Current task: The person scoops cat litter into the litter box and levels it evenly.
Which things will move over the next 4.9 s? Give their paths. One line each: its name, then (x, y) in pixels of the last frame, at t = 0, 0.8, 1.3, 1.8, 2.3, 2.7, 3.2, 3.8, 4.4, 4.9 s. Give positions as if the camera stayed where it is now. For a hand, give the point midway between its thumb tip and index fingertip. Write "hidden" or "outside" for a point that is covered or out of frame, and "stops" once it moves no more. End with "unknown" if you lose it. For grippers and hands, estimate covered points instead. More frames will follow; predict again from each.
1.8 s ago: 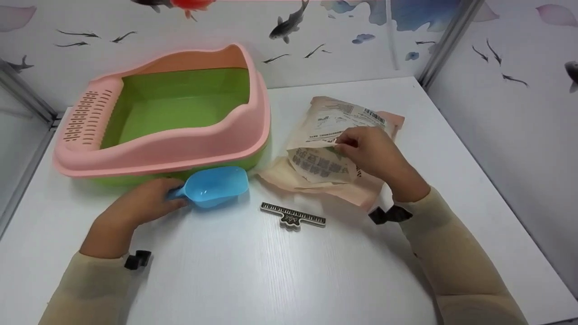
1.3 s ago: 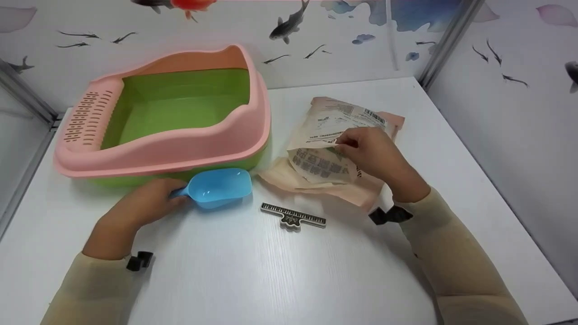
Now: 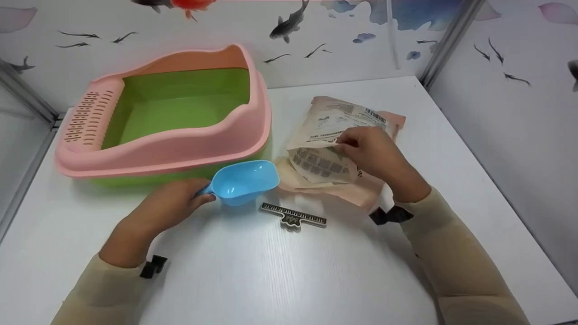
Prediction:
blue plastic scoop: (241, 181) (289, 172) (300, 171) (301, 173) (304, 171) (312, 167) (322, 161) (328, 154) (329, 144) hidden
left hand: (221, 198) (264, 189) (280, 182) (279, 181) (286, 176) (293, 167) (307, 162) (320, 164) (328, 157) unknown
right hand: (339, 151) (340, 147) (339, 146) (338, 147) (338, 146) (339, 145) (339, 140) (339, 138) stops

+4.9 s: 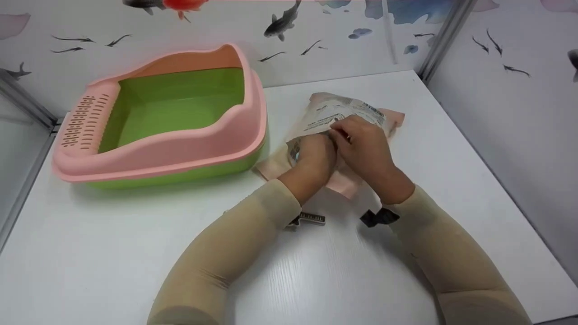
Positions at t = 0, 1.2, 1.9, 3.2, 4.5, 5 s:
blue plastic scoop: hidden (326, 148) (322, 148) (305, 158) (280, 146) (277, 132)

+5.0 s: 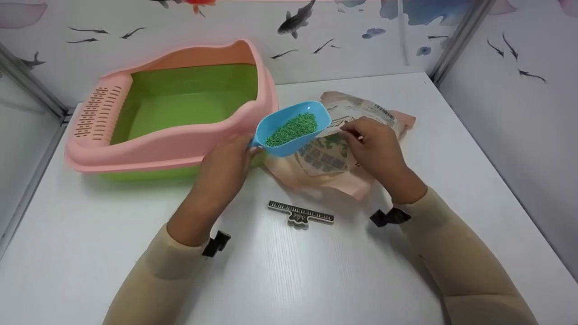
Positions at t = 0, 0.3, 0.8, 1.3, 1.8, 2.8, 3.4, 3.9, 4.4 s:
blue plastic scoop: (290, 129) (285, 117) (267, 99) (241, 80) (212, 80) (197, 91) (200, 103) (198, 111) (197, 115)
left hand: (265, 150) (261, 137) (243, 124) (218, 108) (194, 104) (181, 105) (183, 113) (183, 119) (185, 122)

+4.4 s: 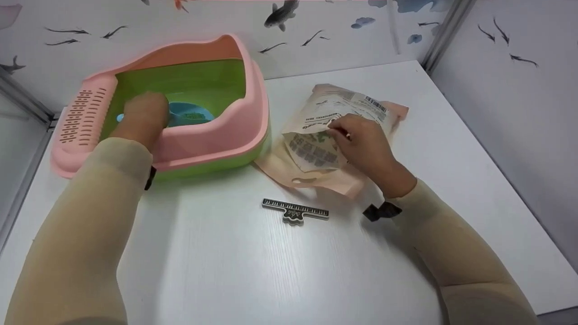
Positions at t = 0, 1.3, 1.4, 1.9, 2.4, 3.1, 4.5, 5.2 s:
blue plastic scoop: (185, 115) (173, 105) (172, 104) (165, 103) (164, 103) (172, 83) (219, 79) (251, 97)
left hand: (173, 122) (161, 116) (159, 116) (148, 119) (146, 117) (150, 98) (196, 110) (224, 124)

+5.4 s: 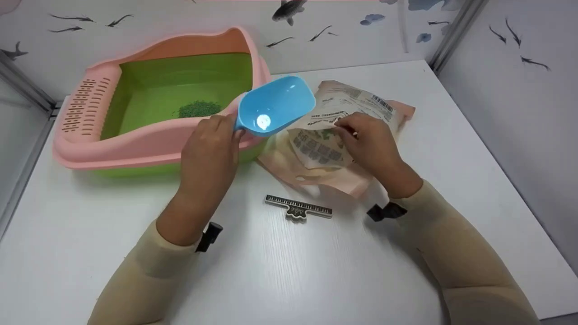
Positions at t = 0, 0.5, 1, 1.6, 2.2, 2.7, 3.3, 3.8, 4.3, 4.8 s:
blue plastic scoop: (274, 107) (294, 140) (298, 157) (292, 160) (292, 161) (294, 160) (308, 149) (320, 143) (329, 143) (333, 144)
left hand: (244, 130) (266, 154) (271, 168) (271, 168) (270, 170) (270, 163) (291, 151) (308, 148) (313, 140) (317, 138)

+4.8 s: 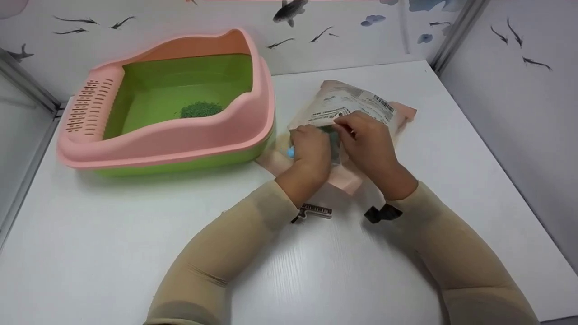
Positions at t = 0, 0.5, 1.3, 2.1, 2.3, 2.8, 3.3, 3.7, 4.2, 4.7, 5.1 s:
blue plastic scoop: (332, 144) (297, 154) (301, 145) (299, 140) (298, 140) (294, 144) (330, 137) (328, 136) (324, 137) (319, 140) (314, 142)
left hand: (317, 138) (324, 143) (328, 137) (328, 133) (328, 133) (326, 134) (319, 140) (315, 145) (308, 142) (300, 148) (293, 151)

